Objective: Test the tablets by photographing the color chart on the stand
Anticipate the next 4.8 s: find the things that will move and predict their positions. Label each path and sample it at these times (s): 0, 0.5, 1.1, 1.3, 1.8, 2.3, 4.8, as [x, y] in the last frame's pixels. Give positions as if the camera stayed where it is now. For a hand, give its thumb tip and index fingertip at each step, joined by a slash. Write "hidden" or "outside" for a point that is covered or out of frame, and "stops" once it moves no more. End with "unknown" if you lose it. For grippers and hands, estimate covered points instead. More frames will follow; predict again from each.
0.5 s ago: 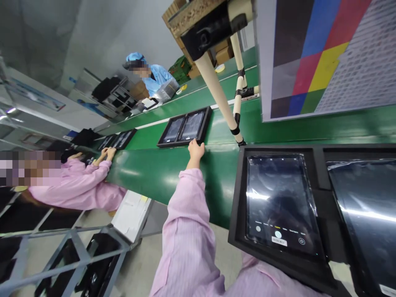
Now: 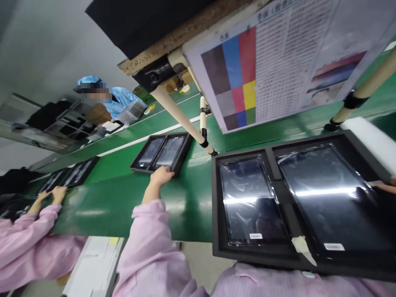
black foam two-slot tray: [161, 153] [167, 203] [177, 265] [204, 259] [291, 244] [310, 210] [290, 195]
black tablet with protective film: [149, 153] [148, 200] [143, 278] [167, 268] [238, 243] [261, 208] [247, 197]
black tablet with protective film: [170, 153] [176, 206] [197, 248] [217, 252] [369, 239] [372, 209] [336, 190]
left hand: [175, 172]/[170, 173] [187, 229]/[179, 246] [238, 264]/[229, 280] [175, 246]/[179, 254] [195, 234]/[198, 236] [221, 221]/[216, 204] [192, 245]/[203, 235]

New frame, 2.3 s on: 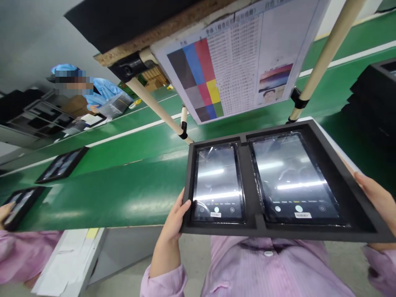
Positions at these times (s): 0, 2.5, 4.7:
black tablet with protective film: [292, 179] [286, 174] [286, 174]
long white foam strip: [337, 148] hidden [342, 160]
left hand: [189, 198]/[189, 187] [158, 212]/[167, 204] [209, 222]/[208, 203]

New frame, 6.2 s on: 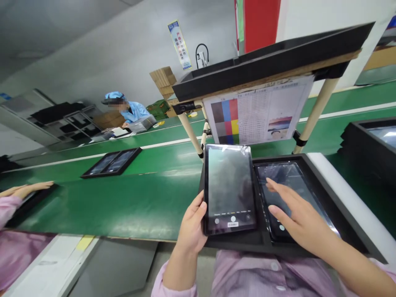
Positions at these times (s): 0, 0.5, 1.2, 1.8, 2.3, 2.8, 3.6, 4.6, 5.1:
black tablet with protective film: [230, 188] [242, 167] [266, 177] [266, 174] [258, 180] [248, 199] [239, 212] [227, 201] [211, 198]
black tablet with protective film: [291, 196] [291, 196] [291, 196] [291, 196] [291, 196] [291, 196] [291, 196] [291, 196] [281, 190]
left hand: [210, 201]/[211, 189] [210, 199]/[212, 184] [257, 235]/[214, 206] [258, 231]/[213, 211] [254, 238]/[215, 204] [217, 209]/[214, 193] [211, 198]/[211, 187] [210, 186]/[211, 181] [220, 208]/[221, 192]
right hand: [272, 203]/[265, 182] [285, 179]/[271, 167] [298, 209]/[281, 204] [299, 206]/[278, 206] [299, 205]/[276, 202] [299, 197]/[287, 154] [296, 171]/[273, 178] [305, 206]/[315, 212] unknown

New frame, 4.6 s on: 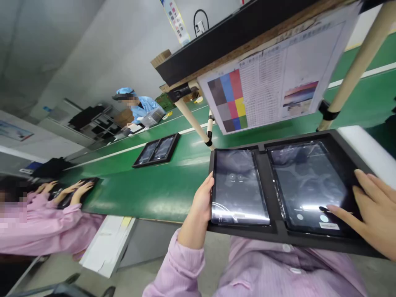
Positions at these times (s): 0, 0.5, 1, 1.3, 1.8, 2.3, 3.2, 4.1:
black tablet with protective film: [239, 186] [223, 185] stops
black tablet with protective film: [312, 186] [301, 181] [286, 174] [274, 180] [277, 182] [273, 186] [319, 192] [310, 175]
left hand: [217, 175]/[219, 170] [226, 200]/[228, 182] [274, 223]/[230, 178] [268, 222]/[221, 195] [272, 222]/[221, 209] [277, 228]/[219, 205] [264, 187]/[254, 171] [232, 186]/[236, 178]

